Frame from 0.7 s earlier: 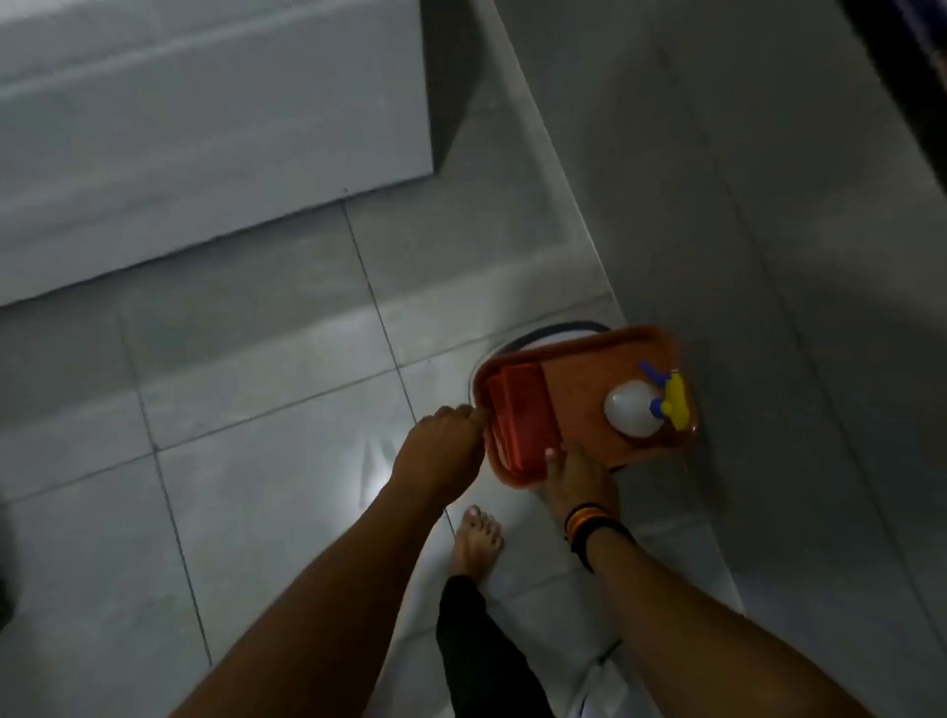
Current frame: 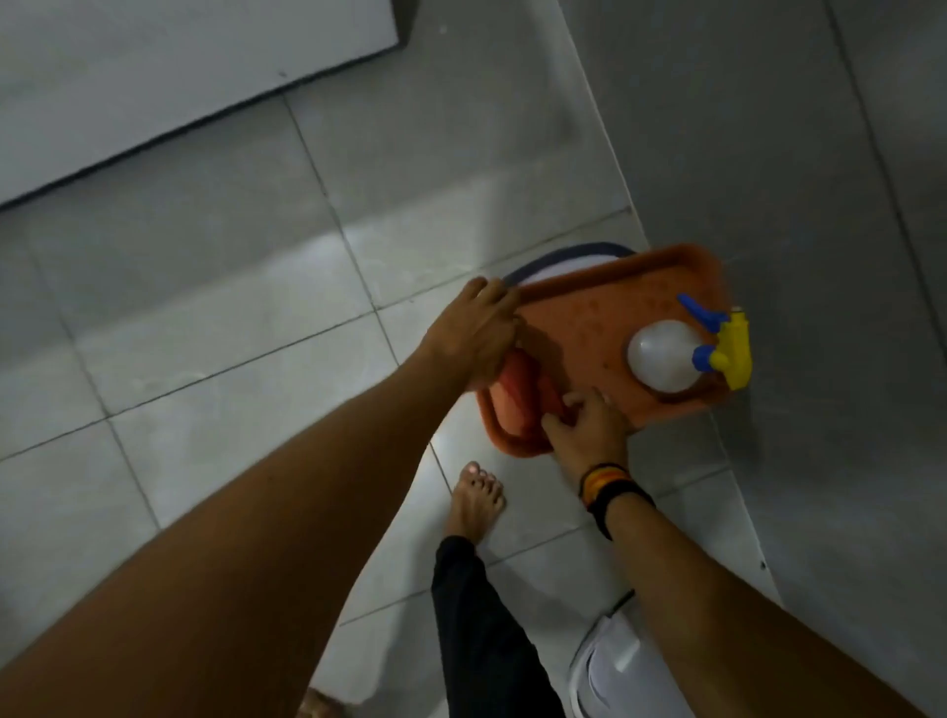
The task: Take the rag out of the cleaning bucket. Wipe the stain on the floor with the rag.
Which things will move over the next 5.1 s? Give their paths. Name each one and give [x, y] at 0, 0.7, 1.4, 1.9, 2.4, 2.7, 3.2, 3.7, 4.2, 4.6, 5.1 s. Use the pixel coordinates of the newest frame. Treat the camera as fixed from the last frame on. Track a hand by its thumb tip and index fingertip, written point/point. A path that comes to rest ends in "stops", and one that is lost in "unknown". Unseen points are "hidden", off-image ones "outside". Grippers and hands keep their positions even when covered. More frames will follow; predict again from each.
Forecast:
red folded rag: [527, 392] [152, 642] [187, 573] [188, 569] [170, 586] [104, 577] [91, 541] [149, 582] [151, 578] [98, 604] [207, 594]
left hand: [504, 351]/[510, 329] [156, 674]/[150, 665] [185, 660]/[150, 713] [202, 656]/outside [182, 647]/[123, 681] [172, 645]/[117, 674] [176, 642]/[112, 682] [174, 645]/[109, 683] [175, 646]/[108, 683] [178, 647]/[112, 681] [179, 655]/[115, 685]
right hand: [550, 419]/[559, 410] [167, 571]/[177, 553] [169, 583]/[173, 542] [188, 578]/[169, 553] [177, 595]/[154, 578] [93, 595]/[75, 566] [69, 558]/[57, 525] [156, 598]/[135, 576] [154, 589]/[135, 567] [101, 617]/[77, 609] [186, 579]/[174, 560]

